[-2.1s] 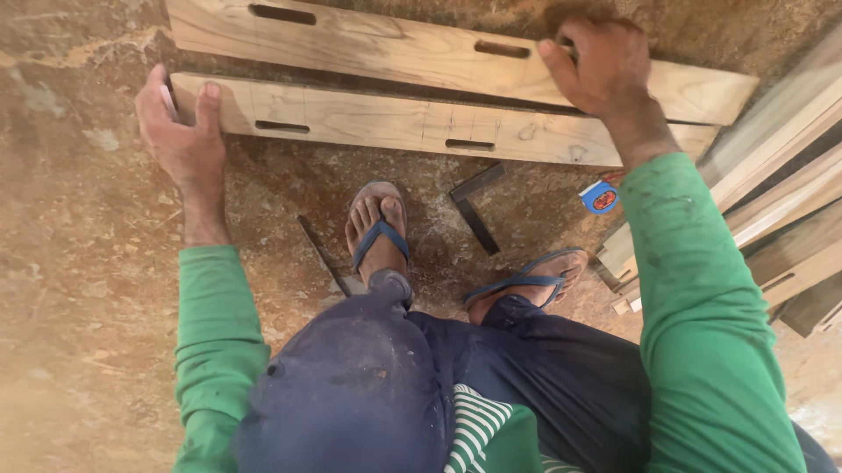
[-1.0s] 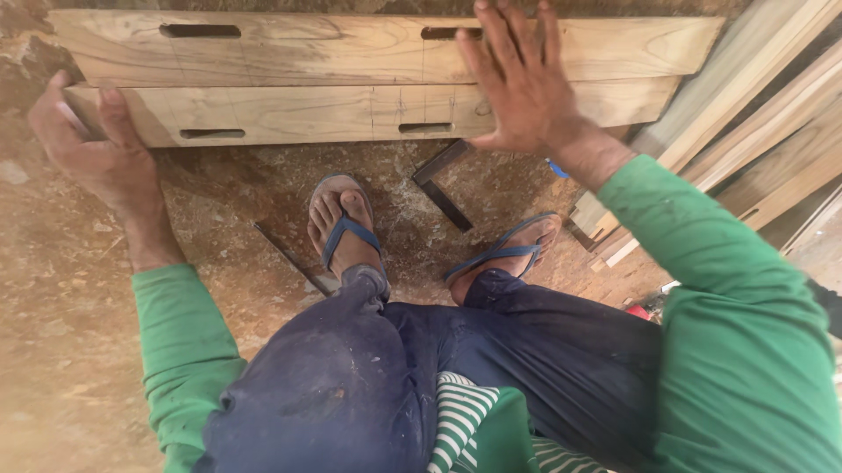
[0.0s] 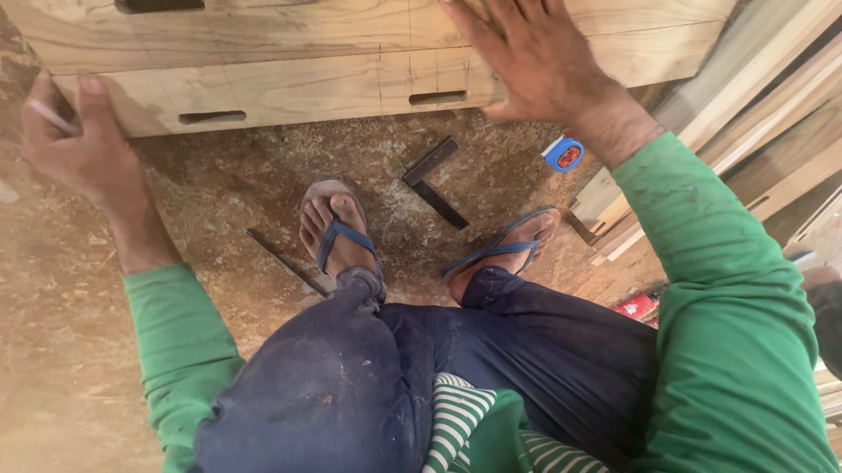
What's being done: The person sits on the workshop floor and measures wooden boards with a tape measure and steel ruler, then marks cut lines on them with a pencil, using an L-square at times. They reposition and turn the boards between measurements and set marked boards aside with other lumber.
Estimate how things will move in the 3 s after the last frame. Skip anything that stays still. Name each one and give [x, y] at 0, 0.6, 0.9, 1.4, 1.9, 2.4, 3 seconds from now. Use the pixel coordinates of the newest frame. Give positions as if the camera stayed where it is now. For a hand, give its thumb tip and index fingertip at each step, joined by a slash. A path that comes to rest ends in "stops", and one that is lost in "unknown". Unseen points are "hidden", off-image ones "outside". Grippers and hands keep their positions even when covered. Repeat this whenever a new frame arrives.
wide slotted wooden board: [368, 22] [363, 14] [366, 19] [368, 22] [371, 22] [367, 8] outside
narrow slotted wooden board: [388, 81] [386, 70] [386, 69] [386, 70] [386, 69] [389, 59] [406, 50]
pale pink pencil: [53, 117] [40, 104] [39, 103] [34, 102] [46, 83] [267, 126] [449, 161]
black L-square: [424, 187] [424, 187] [424, 187] [424, 187] [424, 187] [424, 187] [450, 193]
left hand: [85, 81]/[50, 70] [84, 72]/[64, 66] [80, 67]/[64, 69] [85, 77]/[54, 76] [87, 79]/[74, 77] [364, 145]/[365, 127] [430, 157]/[430, 152]
right hand: [485, 114]/outside [477, 99]/outside [474, 101]/outside [479, 95]/outside [480, 97]/[467, 3] [473, 91]/outside [460, 130]/[452, 110]

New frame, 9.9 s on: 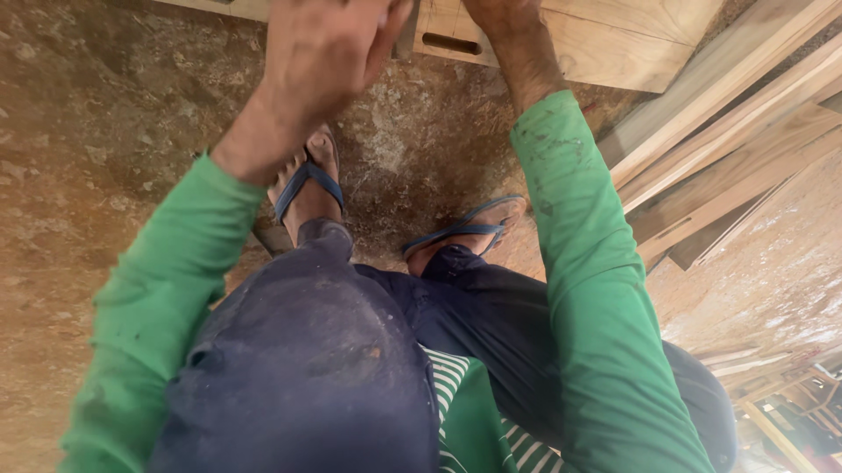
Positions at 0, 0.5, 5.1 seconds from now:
black L-square: hidden [455, 22] [387, 164]
left hand: [386, 16]/[382, 11] outside unknown

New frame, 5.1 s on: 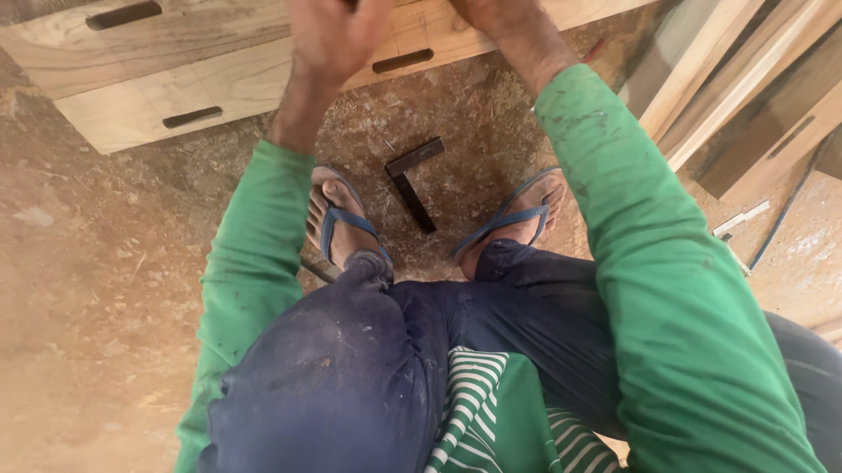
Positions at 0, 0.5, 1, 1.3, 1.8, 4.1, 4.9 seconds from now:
pale pink pencil: hidden [201, 51] [215, 50] [219, 51] outside [375, 218] [621, 3]

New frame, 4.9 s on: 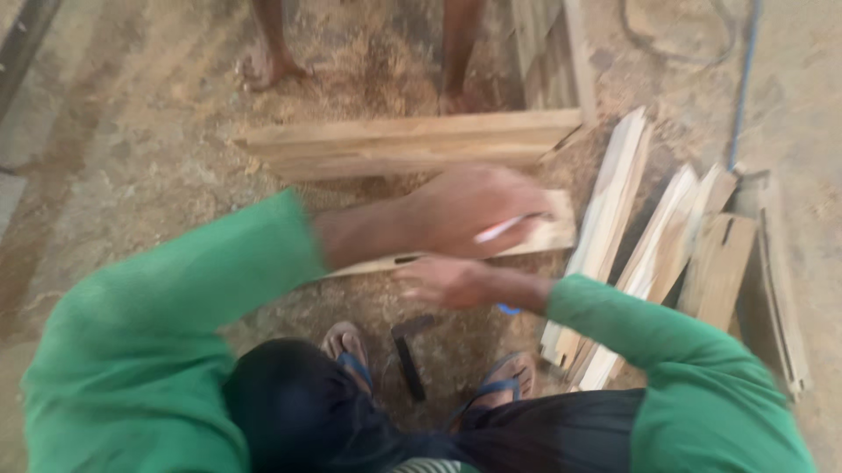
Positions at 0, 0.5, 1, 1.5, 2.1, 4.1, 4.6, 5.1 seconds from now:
pale pink pencil: [507, 226] [492, 154] [482, 107] [462, 129] [457, 122] hidden hidden [451, 130]
left hand: [524, 229]/[540, 218] [555, 200]/[547, 197] [482, 125]/[485, 111] [473, 149]/[453, 115] [465, 149]/[447, 120] [437, 149]/[428, 127] [443, 143]/[431, 125] [456, 144]/[447, 123]
right hand: [411, 297]/[396, 274] [350, 355]/[339, 338] [366, 472]/[304, 408] unknown

